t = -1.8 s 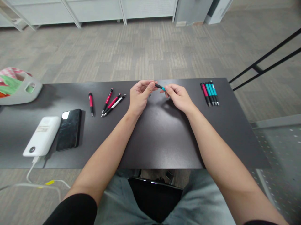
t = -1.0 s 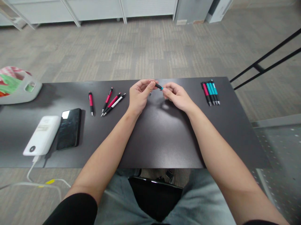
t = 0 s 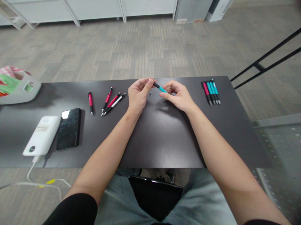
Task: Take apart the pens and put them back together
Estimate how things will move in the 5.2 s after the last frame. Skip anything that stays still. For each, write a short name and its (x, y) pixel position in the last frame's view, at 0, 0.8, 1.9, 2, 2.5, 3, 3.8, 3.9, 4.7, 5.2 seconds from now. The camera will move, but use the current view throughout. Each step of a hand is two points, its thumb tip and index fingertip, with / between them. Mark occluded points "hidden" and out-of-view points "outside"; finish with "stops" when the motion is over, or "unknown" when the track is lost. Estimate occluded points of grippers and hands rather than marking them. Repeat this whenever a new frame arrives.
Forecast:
teal pen with black grip: (163, 89) (163, 89) (165, 82) (165, 83) (164, 86) (164, 88) (162, 89) (163, 91) (161, 90) (163, 89)
small silver pen tip: (150, 94) (150, 94) (150, 94) (151, 93) (149, 81) (152, 83) hidden hidden hidden hidden
left hand: (158, 75)/(152, 81) (157, 76)/(151, 81) (154, 96)/(151, 91) (151, 94)/(150, 93) (154, 77)/(147, 78) (157, 80)/(149, 81) (158, 80)/(153, 82) (156, 81)/(154, 81) (155, 80)/(152, 85) (156, 77)/(150, 84)
right hand: (156, 95)/(163, 92) (156, 92)/(161, 92) (161, 82)/(163, 89) (161, 84)/(164, 88) (157, 89)/(162, 90) (156, 90)/(164, 89) (157, 88)/(160, 94) (160, 85)/(160, 95) (157, 87)/(159, 96) (154, 90)/(158, 93)

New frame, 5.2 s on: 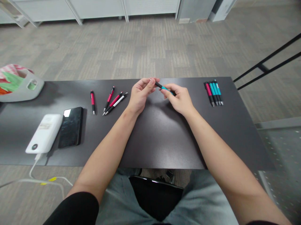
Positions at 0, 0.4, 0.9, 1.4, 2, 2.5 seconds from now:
teal pen with black grip: (165, 89) (163, 90) (176, 80) (175, 80) (177, 79) (205, 77)
small silver pen tip: hidden hidden (161, 87) (160, 87) (160, 88) (197, 94)
left hand: (158, 77)/(152, 83) (160, 76)/(153, 83) (167, 88)/(159, 87) (163, 88)/(159, 86) (165, 89)/(161, 87) (163, 94)/(160, 89)
right hand: (156, 90)/(160, 93) (156, 90)/(158, 97) (178, 73)/(182, 70) (179, 75)/(179, 64) (167, 76)/(167, 73) (194, 80)/(203, 68)

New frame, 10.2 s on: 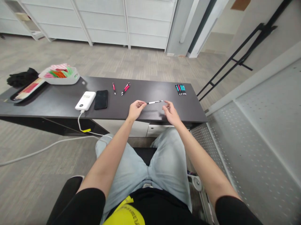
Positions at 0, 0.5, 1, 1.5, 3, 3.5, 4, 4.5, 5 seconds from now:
small silver pen tip: hidden hidden hidden hidden hidden (143, 100) (141, 101) (140, 103) (138, 104)
black pen grip section: (148, 103) (146, 103) (146, 103) (146, 104) (148, 103) (150, 101) (150, 101) (152, 99) (153, 97)
left hand: (147, 103)/(145, 104) (147, 103)/(143, 104) (146, 103)/(144, 103) (146, 101)/(143, 103) (147, 97)/(146, 101) (144, 96)/(144, 99) (138, 104)/(139, 105) (148, 99)/(149, 97) (155, 97)/(156, 98)
right hand: (163, 107)/(163, 103) (155, 103)/(156, 101) (153, 102)/(158, 103) (150, 105)/(152, 106) (149, 106)/(151, 106) (151, 105)/(152, 105) (151, 103)/(152, 106) (154, 101)/(152, 106) (154, 101)/(156, 106)

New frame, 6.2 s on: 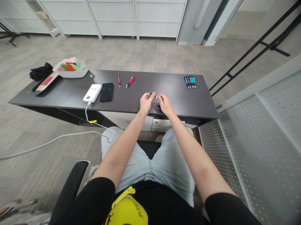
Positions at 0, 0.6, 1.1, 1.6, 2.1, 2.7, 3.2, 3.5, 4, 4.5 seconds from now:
black pen grip section: (151, 94) (152, 94) (151, 95) (140, 87) (144, 93) (145, 97) stops
left hand: (157, 90)/(151, 96) (157, 91)/(152, 96) (156, 91)/(151, 96) (144, 83)/(140, 87) (147, 95)/(146, 93) (146, 101)/(146, 92) (146, 101)/(145, 90) (149, 101)/(149, 95) (144, 96)/(144, 97) (145, 95)/(146, 97)

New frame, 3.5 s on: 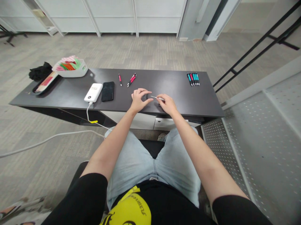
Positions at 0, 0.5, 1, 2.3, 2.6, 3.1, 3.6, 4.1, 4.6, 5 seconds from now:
white pen barrel: (160, 99) (163, 97) (162, 98) (161, 99) (166, 96) (165, 97) (163, 97) (162, 98) (159, 95) (155, 94)
thin white ink refill: (154, 97) (158, 94) (157, 95) (155, 97) (151, 90) (152, 95) stops
left hand: (151, 100)/(151, 94) (146, 95)/(147, 96) (147, 94)/(149, 95) (151, 96)/(151, 97) (145, 91)/(144, 94) (150, 99)/(148, 103) (151, 99)/(147, 104) (137, 95)/(136, 99) (139, 96)/(138, 100) (140, 96)/(138, 100)
right hand: (156, 99)/(154, 100) (158, 96)/(157, 98) (157, 97)/(157, 99) (157, 98)/(155, 98) (160, 94)/(161, 93) (160, 95)/(160, 95) (159, 96)/(156, 94) (158, 98)/(158, 98) (158, 96)/(156, 96) (157, 93)/(155, 93)

